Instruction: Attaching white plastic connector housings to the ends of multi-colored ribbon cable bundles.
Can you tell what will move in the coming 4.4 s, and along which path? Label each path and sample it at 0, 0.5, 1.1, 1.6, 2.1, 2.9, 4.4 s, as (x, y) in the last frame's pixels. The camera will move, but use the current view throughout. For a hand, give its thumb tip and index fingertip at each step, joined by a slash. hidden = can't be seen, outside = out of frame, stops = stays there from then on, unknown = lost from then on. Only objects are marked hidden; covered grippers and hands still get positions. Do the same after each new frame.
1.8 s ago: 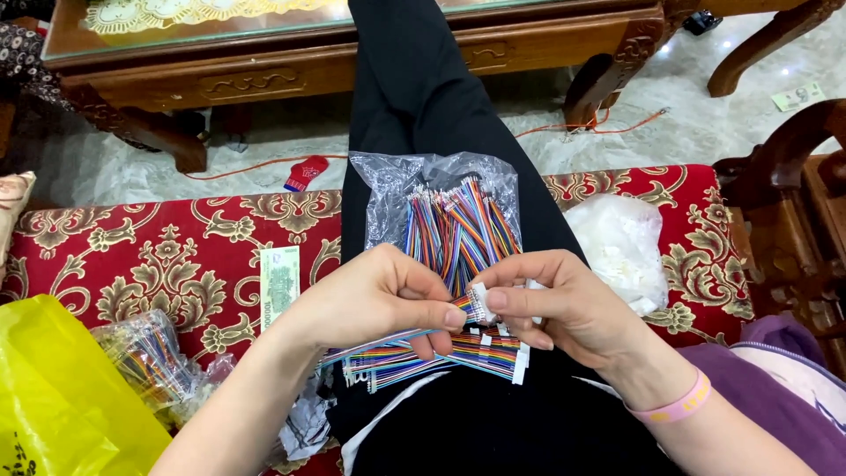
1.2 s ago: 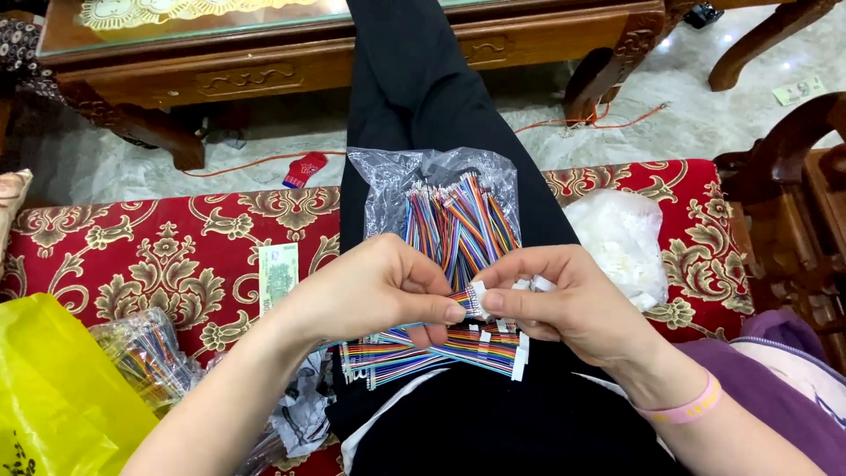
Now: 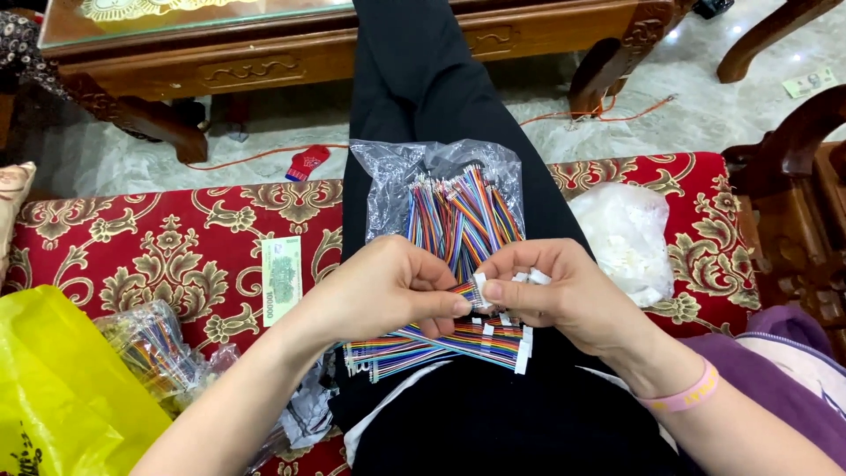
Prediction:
rainbow ribbon cable: (403, 320) (407, 317) (418, 298) (427, 291) (430, 313) (456, 338) (467, 337)
rainbow ribbon cable: hidden hidden hidden hidden (508, 245) (510, 228) (448, 317)
white connector housing: (481, 290) (477, 291) (485, 280) (478, 274) (490, 279) (516, 339) (513, 335)
left hand: (464, 309)/(460, 319) (449, 302)/(457, 319) (448, 293)/(452, 305) (463, 284)/(469, 303) (460, 289)/(473, 311) (488, 300)/(504, 290) (503, 272)/(511, 288)
right hand: (484, 290)/(478, 286) (480, 288)/(472, 283) (489, 279)/(482, 272) (481, 277)/(477, 271) (532, 243)/(515, 256) (561, 255)/(552, 268) (496, 237)/(477, 239)

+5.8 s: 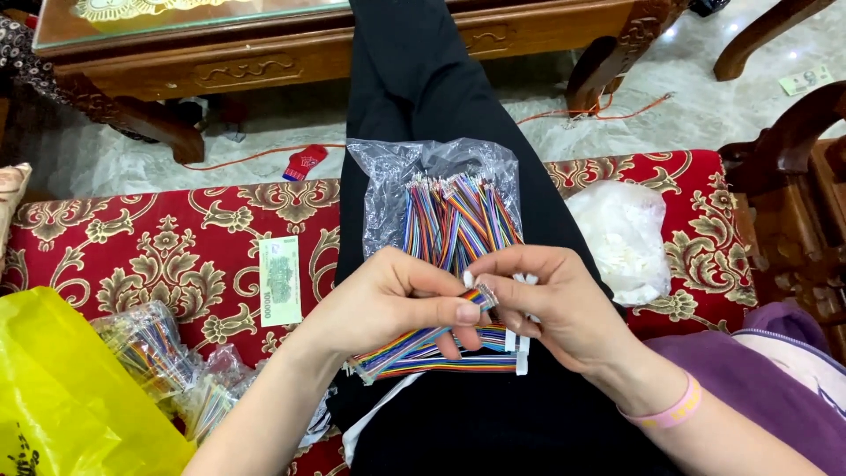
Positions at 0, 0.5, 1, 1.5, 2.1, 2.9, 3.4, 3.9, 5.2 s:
rainbow ribbon cable: (412, 337) (403, 344) (397, 334) (396, 334) (392, 336) (390, 339) (391, 341) (392, 338) (401, 323)
white connector housing: (469, 279) (492, 284) (485, 296) (482, 294) (482, 297) (480, 300) (478, 304) (475, 289) (486, 294)
left hand: (474, 316)/(483, 325) (470, 331)/(464, 347) (463, 321)/(463, 337) (462, 319)/(461, 339) (459, 321)/(457, 335) (468, 318)/(454, 336) (465, 326)/(452, 340) (471, 308)/(456, 331) (465, 297)/(449, 324)
right hand: (484, 281)/(471, 276) (498, 284)/(481, 284) (494, 295)/(473, 286) (490, 290)/(472, 284) (490, 296)/(472, 285) (487, 297)/(471, 286) (482, 302)/(468, 293) (477, 291)/(474, 284) (487, 292)/(483, 290)

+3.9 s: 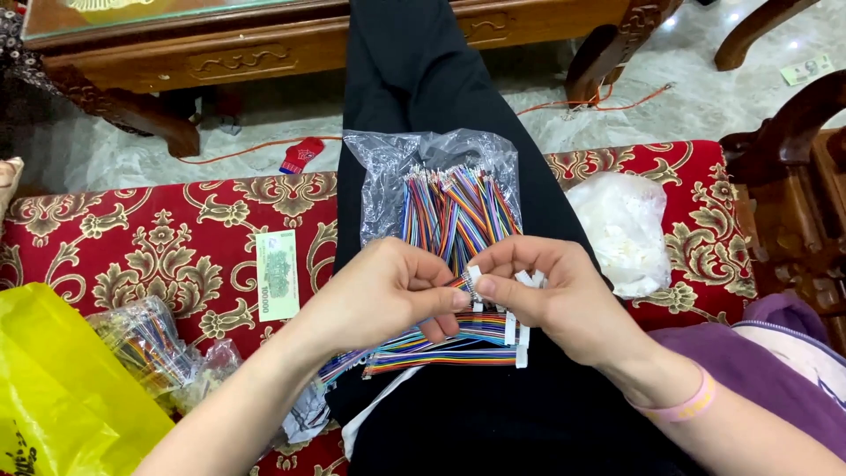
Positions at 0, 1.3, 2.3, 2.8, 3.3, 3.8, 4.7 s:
rainbow ribbon cable: (390, 331) (399, 315) (407, 295) (417, 285) (391, 274) (393, 274) (433, 289)
white connector housing: (475, 280) (486, 286) (478, 273) (474, 266) (483, 254) (481, 254) (497, 264)
handful of white connector housings: (529, 279) (536, 273) (530, 272) (522, 273) (533, 259) (533, 260) (548, 264)
left hand: (471, 300)/(455, 323) (465, 289)/(448, 316) (462, 284)/(423, 311) (449, 280)/(454, 302) (459, 272)/(441, 274) (461, 268)/(450, 270) (472, 275)/(448, 297)
right hand: (477, 282)/(474, 276) (487, 284)/(483, 282) (478, 271)/(474, 270) (474, 270)/(464, 264) (485, 253)/(479, 247) (485, 254)/(479, 246) (497, 263)/(493, 261)

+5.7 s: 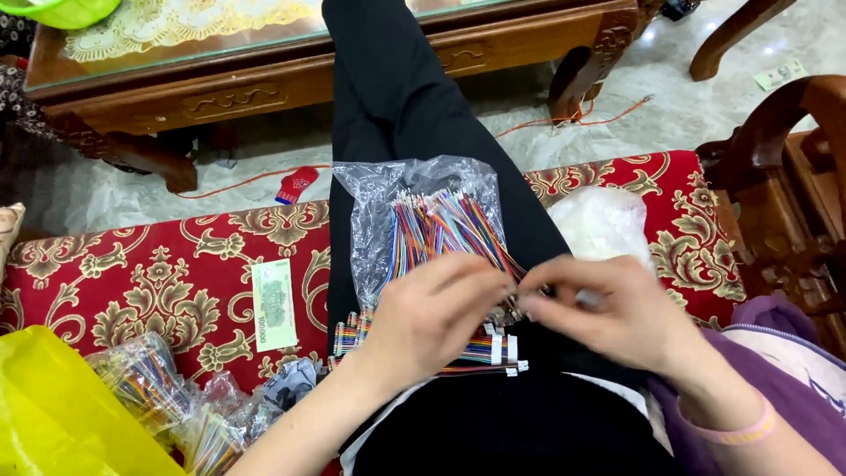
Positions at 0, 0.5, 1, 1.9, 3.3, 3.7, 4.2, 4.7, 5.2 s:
rainbow ribbon cable: (473, 258) (427, 227) (413, 227) (381, 302) (407, 333) (398, 319) (377, 302) (391, 325) (388, 329)
white connector housing: hidden hidden hidden hidden hidden hidden (457, 242) (447, 254) (431, 269)
handful of white connector housings: (586, 299) (556, 325) hidden hidden hidden hidden (486, 268) (480, 262) hidden
left hand: (500, 294)/(508, 284) (447, 263)/(486, 267) (447, 243)/(468, 241) (380, 209)/(401, 223) (443, 278)/(455, 287) (439, 262)/(454, 269) (412, 250)/(432, 259) (435, 291)/(452, 291) (432, 297)/(448, 294)
right hand: (529, 307)/(514, 289) (489, 339)/(506, 302) (458, 305)/(502, 348) (464, 301)/(444, 304) (446, 221)/(492, 301) (443, 224)/(425, 232) (456, 249)/(428, 210) (449, 267)/(425, 234) (441, 274)/(418, 269)

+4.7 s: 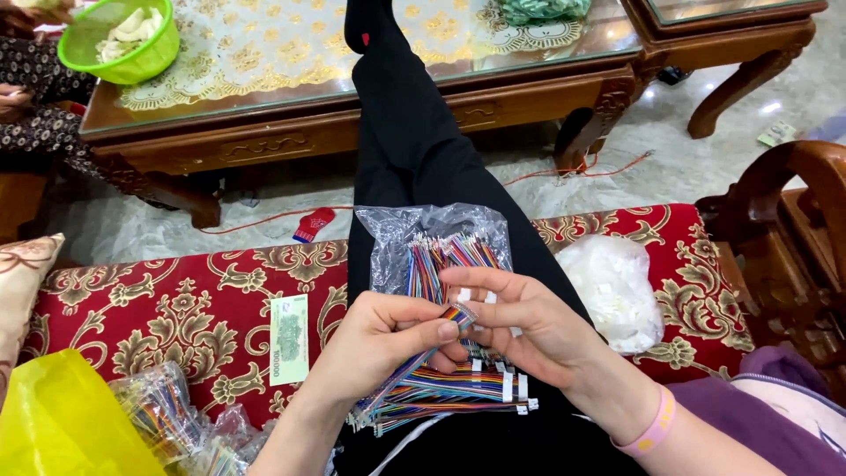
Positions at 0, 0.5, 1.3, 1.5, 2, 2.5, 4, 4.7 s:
rainbow ribbon cable: (412, 360) (409, 364) (394, 382) (398, 376) (395, 374) (392, 374) (400, 371) (410, 347)
white connector housing: (464, 296) (449, 309) (470, 331) (470, 339) (472, 338) (469, 337) (465, 329) (465, 323)
left hand: (454, 329)/(469, 330) (450, 335)/(464, 333) (453, 372)/(458, 373) (453, 365)/(458, 368) (453, 362)/(456, 371) (451, 359)/(451, 368) (443, 347)/(450, 366) (453, 338)/(432, 357)
right hand: (466, 307)/(444, 277) (459, 314)/(437, 309) (476, 341)/(460, 331) (480, 345)/(463, 335) (482, 344)/(466, 336) (479, 343)/(462, 335) (471, 331)/(460, 326) (466, 326)/(461, 325)

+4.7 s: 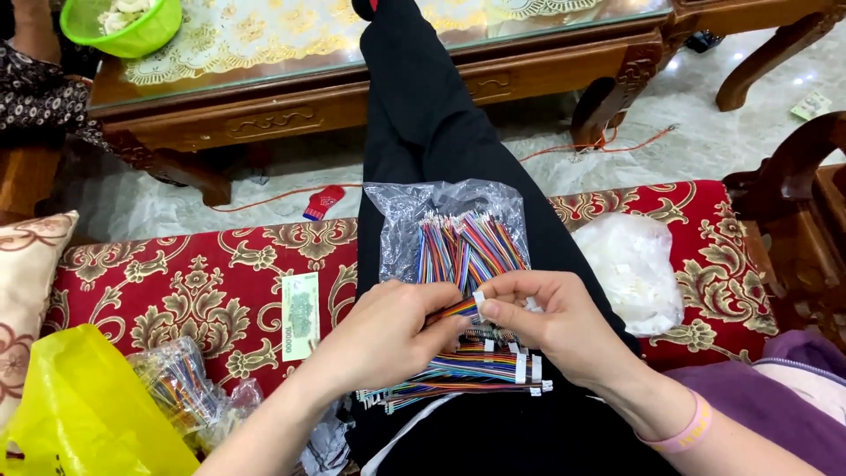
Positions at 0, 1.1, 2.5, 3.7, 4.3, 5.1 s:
rainbow ribbon cable: (423, 327) (420, 315) (396, 293) (455, 352) (472, 352) hidden
rainbow ribbon cable: hidden hidden hidden hidden (523, 279) (525, 236)
white connector housing: (480, 303) (482, 284) (501, 272) (522, 351) (519, 350) hidden
left hand: (467, 319)/(446, 337) (464, 295)/(446, 313) (457, 311)/(452, 309) (485, 372)/(496, 340) (480, 384)/(483, 348) (543, 323)/(561, 283)
right hand: (480, 306)/(476, 305) (488, 284)/(477, 282) (492, 277)/(473, 257) (584, 246)/(572, 254) (553, 337)/(560, 338) (622, 279)/(608, 293)

